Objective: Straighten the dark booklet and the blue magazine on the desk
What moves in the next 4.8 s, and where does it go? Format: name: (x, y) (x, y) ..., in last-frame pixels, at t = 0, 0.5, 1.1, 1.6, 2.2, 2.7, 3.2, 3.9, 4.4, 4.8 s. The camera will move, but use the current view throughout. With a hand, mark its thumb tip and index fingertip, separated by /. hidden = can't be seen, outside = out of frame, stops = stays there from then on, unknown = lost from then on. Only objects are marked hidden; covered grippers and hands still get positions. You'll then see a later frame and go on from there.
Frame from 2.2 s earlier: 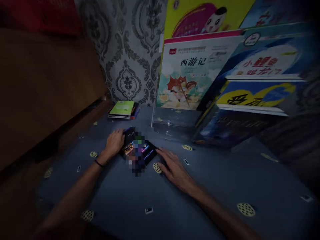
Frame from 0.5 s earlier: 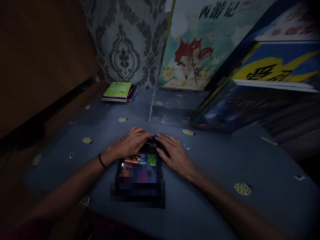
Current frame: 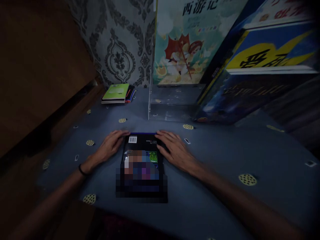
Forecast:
blue magazine with a dark back cover: (142, 160) (142, 161) (140, 155) (140, 153) stops
left hand: (124, 137)/(130, 133) (123, 138)/(129, 132) (125, 132)/(129, 128) (125, 130)/(129, 128) (126, 134)/(131, 130) (124, 133)/(130, 129) (134, 138)/(136, 130) (139, 134)/(145, 129) (117, 148)/(138, 149) (118, 151)/(136, 146)
right hand: (158, 144)/(153, 136) (158, 211)/(146, 164) (149, 171)/(146, 147) (150, 146)/(148, 134) (151, 145)/(150, 133) (151, 145)/(149, 134) (153, 141)/(150, 134) (157, 138)/(152, 133) stops

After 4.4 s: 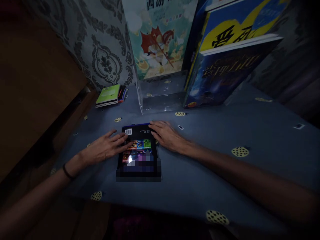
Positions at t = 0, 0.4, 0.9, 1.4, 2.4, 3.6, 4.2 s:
blue magazine with a dark back cover: (138, 145) (137, 145) (139, 145) (138, 147) (127, 143) stops
left hand: (116, 146)/(134, 143) (117, 149)/(133, 142) (124, 133)/(129, 128) (151, 137)/(146, 126) (147, 142)/(151, 132) (145, 140)/(151, 133) (133, 143)/(140, 136)
right hand: (151, 132)/(147, 127) (151, 132)/(146, 128) (152, 131)/(147, 128) (157, 127)/(150, 123) (162, 129)/(154, 132) (163, 132)/(154, 134) (157, 136)/(154, 142)

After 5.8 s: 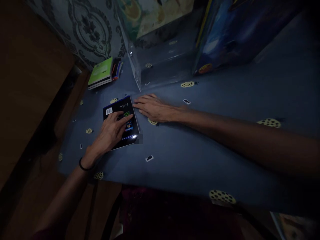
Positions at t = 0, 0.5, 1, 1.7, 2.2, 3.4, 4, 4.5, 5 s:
blue magazine with a dark back cover: (121, 121) (123, 123) (125, 122) (125, 123) (125, 123) (119, 123) (118, 123) (115, 116) (120, 97)
left hand: (126, 124)/(133, 115) (131, 142)/(143, 137) (130, 147)/(145, 138) (135, 141)/(137, 133) (135, 142)/(139, 134) (123, 144)/(129, 135) (100, 131)/(97, 124) (106, 127)/(107, 119) (100, 130)/(101, 113)
right hand: (139, 110)/(131, 109) (139, 110)/(134, 111) (149, 129)/(141, 129) (150, 131)/(140, 134) (150, 130)/(142, 134) (149, 139)/(138, 141) (150, 141)/(138, 143) (149, 137)/(137, 139) (149, 109)/(141, 123)

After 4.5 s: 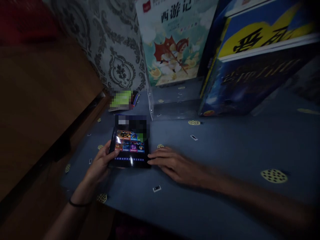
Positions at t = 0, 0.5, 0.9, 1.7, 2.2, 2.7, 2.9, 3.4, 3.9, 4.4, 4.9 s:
blue magazine with a dark back cover: (130, 139) (141, 127) (150, 161) (136, 165) (139, 163) (140, 163) (140, 162) (139, 163) (139, 164) (138, 162) (138, 161)
left hand: (123, 147)/(122, 140) (122, 150)/(125, 137) (121, 146)/(133, 145) (126, 144)/(129, 139) (130, 143)/(137, 138) (145, 138)/(157, 136) (146, 137)/(157, 135) (145, 137)/(154, 136) (144, 137)/(154, 135) (141, 147)/(151, 144) (140, 194)/(154, 195)
right hand: (158, 165)/(146, 165) (163, 141)/(154, 151) (162, 144)/(162, 143) (147, 159)/(139, 151) (158, 142)/(150, 137) (164, 138)/(154, 127) (165, 138)/(154, 126) (162, 139)/(151, 132) (159, 143)/(148, 142) stops

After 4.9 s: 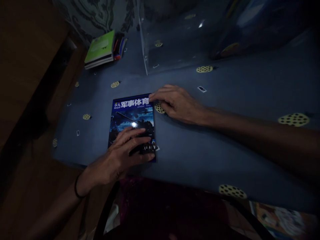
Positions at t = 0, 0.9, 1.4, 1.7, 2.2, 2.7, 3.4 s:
blue magazine with a dark back cover: (133, 126) (131, 129) (130, 129) (129, 129) (128, 129) (123, 125) (130, 119)
left hand: (138, 157)/(154, 157) (145, 174)/(154, 163) (123, 160)/(134, 149) (111, 135)/(111, 120) (106, 123)/(108, 117) (111, 111)/(116, 107) (115, 104)/(119, 96)
right hand: (158, 102)/(145, 104) (157, 104)/(144, 106) (154, 107)/(144, 107) (138, 160)/(133, 129) (142, 160)/(133, 132) (144, 141)/(137, 127) (152, 111)/(147, 112)

